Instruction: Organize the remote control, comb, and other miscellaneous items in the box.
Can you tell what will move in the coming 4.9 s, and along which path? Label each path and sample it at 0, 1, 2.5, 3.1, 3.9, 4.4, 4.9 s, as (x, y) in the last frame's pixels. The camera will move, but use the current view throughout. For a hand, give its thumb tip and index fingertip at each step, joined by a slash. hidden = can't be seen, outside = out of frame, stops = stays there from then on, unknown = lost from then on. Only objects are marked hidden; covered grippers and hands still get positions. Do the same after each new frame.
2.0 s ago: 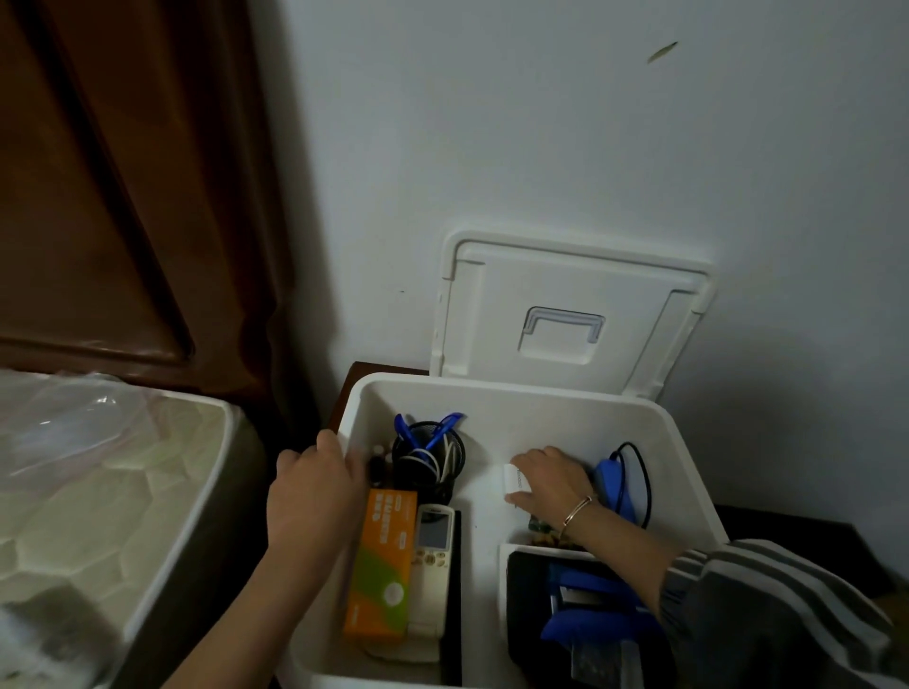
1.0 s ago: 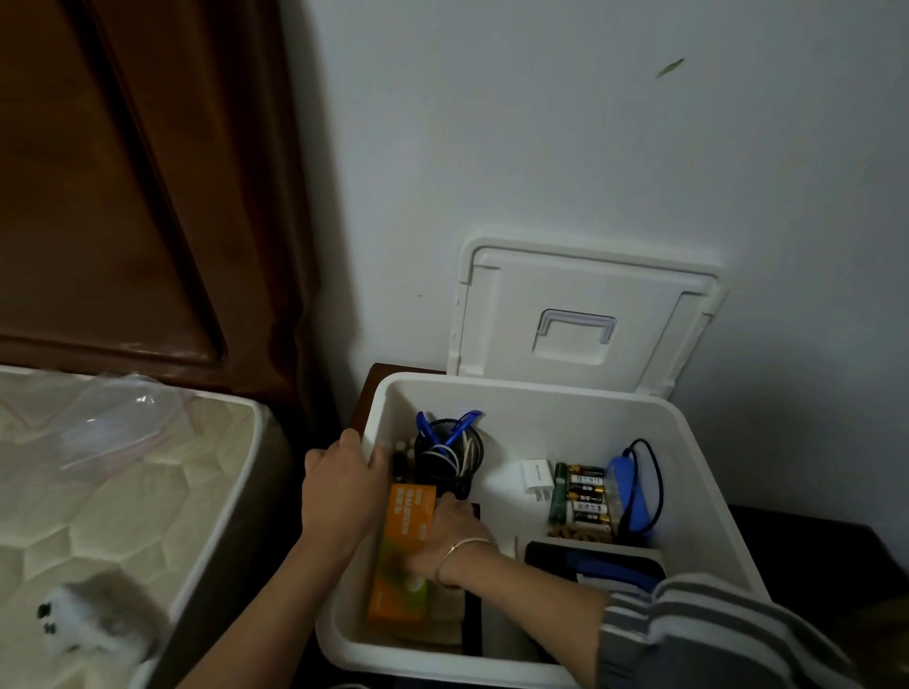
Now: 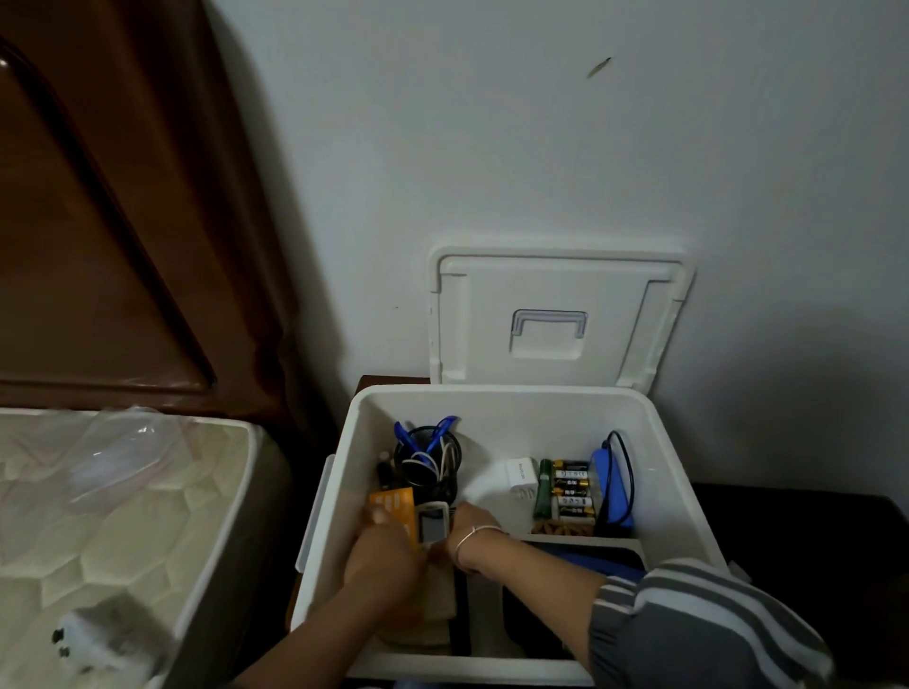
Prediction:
orange and green carton: (398, 547) (401, 548) (349, 480) (351, 481) (449, 489) (388, 496) (393, 508)
white remote control: (436, 557) (609, 480) (513, 482) (497, 497) stops
small pale blue box: hidden hidden (456, 540) (442, 536) (462, 443) (512, 446) (539, 466)
left hand: (426, 538)/(360, 499) (430, 557)/(366, 510) (362, 481)/(349, 450) (356, 482)/(342, 451) (443, 458)/(445, 449) (377, 458)/(379, 448) (378, 478)/(380, 457)
right hand: (418, 551)/(446, 531) (593, 467)/(588, 451) (491, 474)/(499, 459) (453, 568)/(457, 516) (466, 447)/(477, 430) (500, 470)/(522, 432) (525, 553)/(534, 536)

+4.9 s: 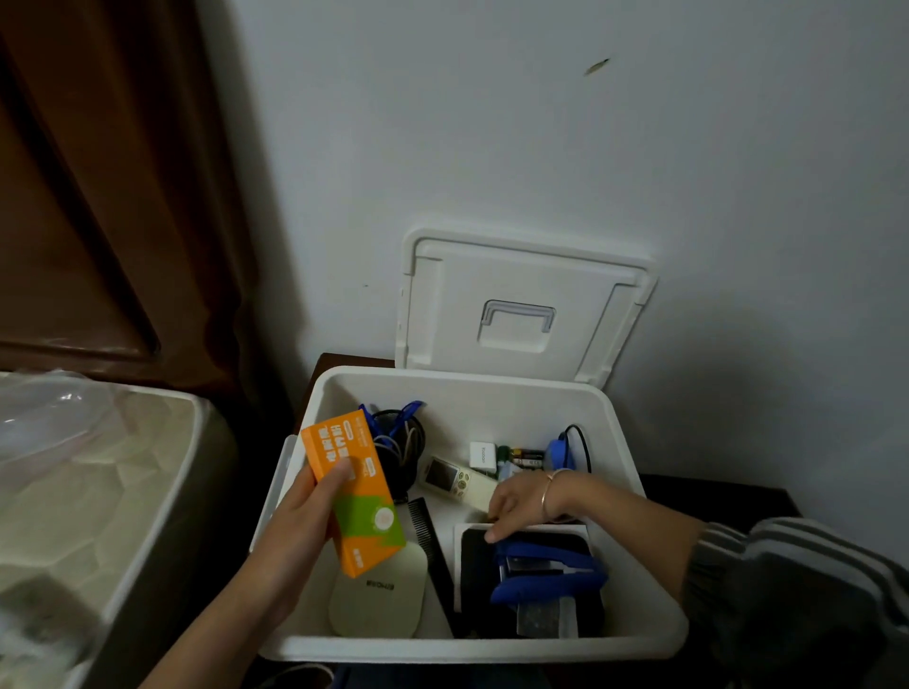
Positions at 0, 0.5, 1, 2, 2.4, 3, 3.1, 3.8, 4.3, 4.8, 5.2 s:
orange and green carton: (354, 492) (355, 493) (356, 493) (429, 495) (468, 503) (224, 461) (225, 462) (313, 458) (282, 463) (276, 482) (281, 490)
small pale blue box: (502, 453) (521, 469) stops
black zip case: (520, 582) (519, 584) (512, 585) (582, 466) (519, 534) (279, 468) (280, 463) (347, 456) (339, 457) (318, 467) (319, 475)
flat white box: (459, 561) (457, 569) (457, 574) (558, 552) (476, 624) (239, 583) (237, 580) (289, 559) (291, 559) (288, 579) (288, 587)
pale green square case: (379, 590) (379, 590) (379, 590) (379, 590) (379, 590) (376, 591) (376, 590) (527, 509) (549, 537) (551, 528) (551, 528)
black and gold batteries: (390, 503) (390, 503) (390, 503) (390, 503) (390, 503) (390, 503) (390, 503) (390, 503) (390, 503) (388, 501) (414, 504)
left hand: (345, 463)/(345, 440) (347, 466)/(348, 444) (349, 466)/(348, 442) (446, 466)/(454, 454) (495, 466)/(443, 432) (236, 427)/(250, 441) (238, 412)/(248, 420) (341, 415)/(309, 399) (299, 424)/(269, 415) (284, 443)/(264, 435) (288, 448)/(274, 442)
right hand: (483, 537)/(491, 520) (489, 576)/(485, 537) (490, 593)/(453, 534) (613, 409)/(604, 405) (519, 402)/(486, 430) (368, 606)/(373, 516) (367, 617)/(370, 515) (514, 498)/(518, 472) (550, 512)/(541, 477) (407, 502)/(406, 503) (419, 509)/(434, 502)

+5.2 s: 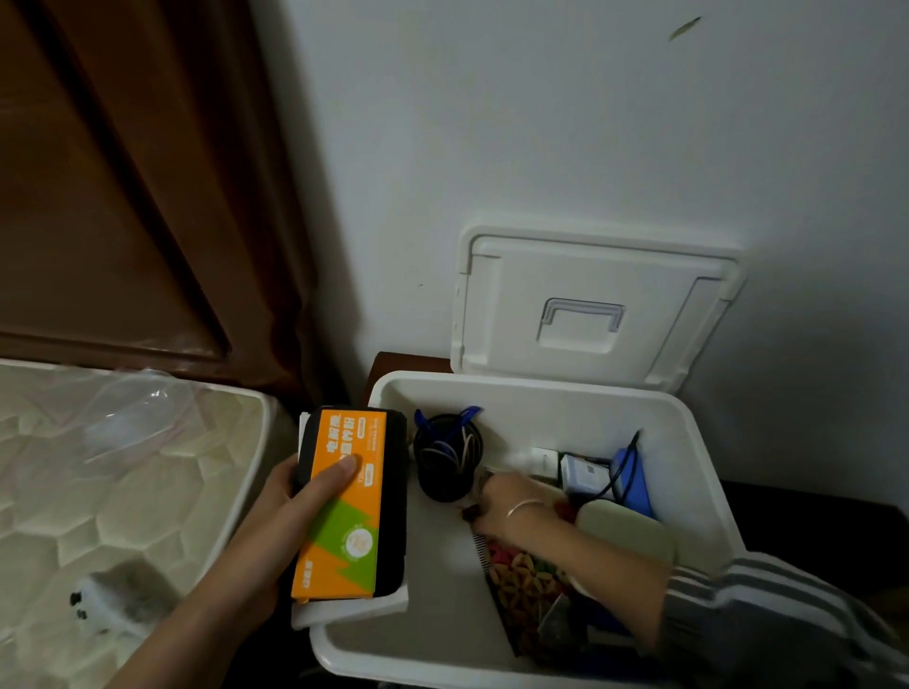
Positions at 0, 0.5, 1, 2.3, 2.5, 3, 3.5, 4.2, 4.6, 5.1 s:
orange and green carton: (341, 504) (405, 528) (458, 524) (434, 574) (461, 547) stops
black comb: (490, 580) (490, 580) (490, 580) (490, 580) (507, 587) (502, 562) hidden hidden hidden hidden
black zip case: (378, 504) (382, 463) (430, 481) (432, 547) stops
flat white box: (349, 607) (344, 521) (381, 536) (404, 530) stops
pale green square case: (625, 540) (625, 540) (625, 540) (635, 550) (624, 548) (628, 542) (635, 547) (643, 550) (642, 550) (634, 564)
stack of floral bamboo trivets: (533, 580) (533, 580) (533, 580) (533, 580) (533, 580) (547, 567) (562, 571) (577, 585) (582, 593) (578, 593)
black and gold batteries: (472, 511) (558, 464) (582, 486) stops
left hand: (347, 464)/(334, 452) (424, 475)/(350, 430) (453, 502)/(378, 449) (452, 562)/(448, 529) (498, 536)/(484, 524) (543, 559)/(528, 528) (569, 566)/(563, 551) (571, 569)/(569, 553) (566, 569)/(560, 555) (551, 572)/(547, 546)
right hand: (477, 517)/(492, 510) (563, 459)/(567, 460) (644, 491)/(649, 463) (564, 562)/(547, 523) (561, 626)/(537, 561) (593, 650)/(578, 609) (601, 610)/(570, 583) (606, 602)/(584, 565) (609, 607)/(587, 588) (613, 579)/(588, 495)

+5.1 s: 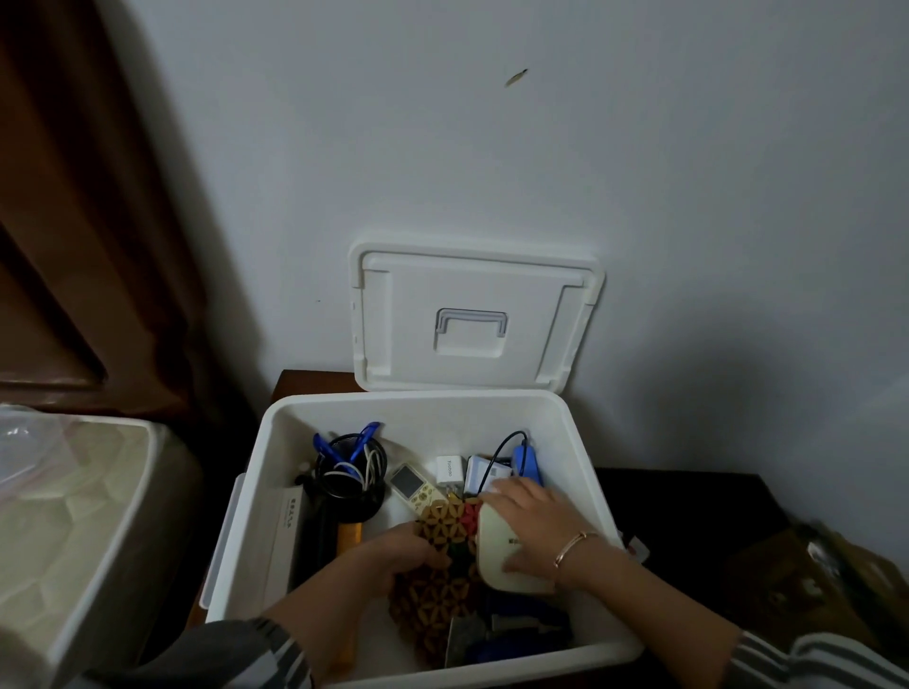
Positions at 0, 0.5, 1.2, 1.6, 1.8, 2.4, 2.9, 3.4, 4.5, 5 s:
orange and green carton: (349, 551) (349, 551) (340, 605) (335, 605) (330, 594) stops
pale green square case: (517, 546) (530, 548) (408, 587) (401, 618) (403, 621) (398, 624) (398, 625) (394, 615) outside outside
stack of floral bamboo trivets: (442, 571) (463, 555) (477, 573) (477, 573) (457, 584) (460, 573) (457, 561) (456, 537) (303, 566) outside
left hand: (446, 565)/(445, 543) (490, 552)/(443, 506) (343, 600)/(369, 545) (340, 584)/(359, 527) (379, 599)/(387, 542) (408, 603)/(387, 568) (393, 598)/(384, 561) (393, 561)/(409, 521) (316, 477)/(322, 449) (216, 580)/(234, 538)
right hand: (500, 563)/(477, 488) (511, 535)/(502, 500) (388, 549)/(391, 531) (386, 594)/(383, 552) (423, 586)/(426, 538) (472, 573)/(455, 532) (495, 565)/(480, 536) (512, 544)/(489, 500) (479, 581)/(469, 529) (444, 661)/(434, 637)

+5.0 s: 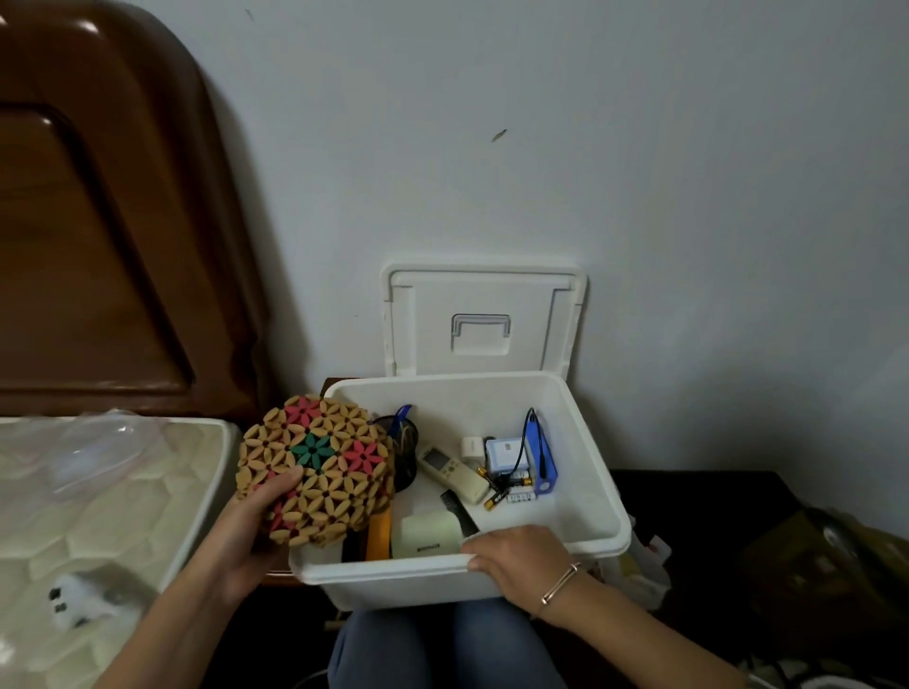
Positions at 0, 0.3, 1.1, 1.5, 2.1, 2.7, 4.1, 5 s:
stack of floral bamboo trivets: (315, 467) (266, 493) (308, 480) (384, 454) (413, 440) (412, 431) (406, 442) (410, 447)
white plastic storage box: (457, 486) (460, 460) (440, 403) stops
left hand: (304, 479)/(311, 463) (270, 489)/(278, 472) (342, 513)/(339, 466) (400, 508)/(398, 455) (421, 518)/(397, 482) (408, 469)/(385, 472) (381, 476)/(379, 479) (425, 528)/(410, 495)
right hand: (467, 554)/(459, 546) (448, 510)/(447, 508) (422, 444)/(427, 416) (430, 507)/(440, 452) (442, 520)/(459, 472) (434, 522)/(451, 471) (423, 517)/(444, 476) (432, 528)/(448, 480)

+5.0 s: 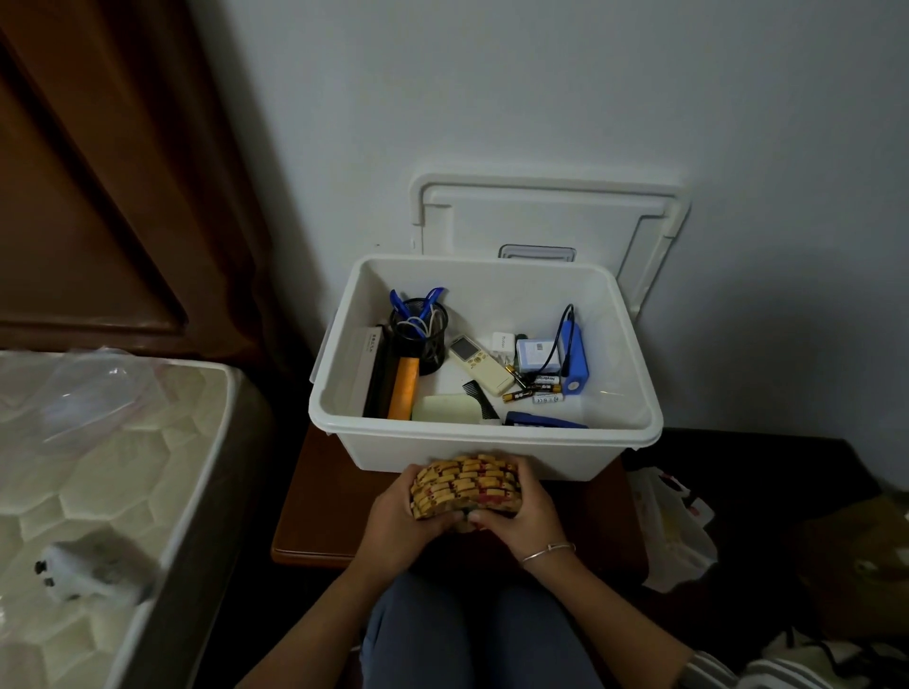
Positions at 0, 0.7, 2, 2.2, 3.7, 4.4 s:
stack of floral bamboo trivets: (464, 489) (558, 447) (527, 442) (512, 425) (311, 396) (304, 398)
blue stapler: (544, 420) (544, 420) (544, 420) (544, 420) (498, 459) (455, 424)
white plastic storage box: (484, 365) (484, 365) (448, 473) stops
left hand: (462, 519)/(444, 478) (534, 428)/(517, 387) (452, 393)/(476, 402) (478, 408)/(486, 413) (273, 413)/(270, 372) (267, 412)/(260, 376)
right hand: (469, 517)/(491, 461) (572, 449)/(590, 392) (544, 435)/(539, 402) (520, 411)/(525, 389) (464, 459)/(496, 420) (463, 504)/(467, 472)

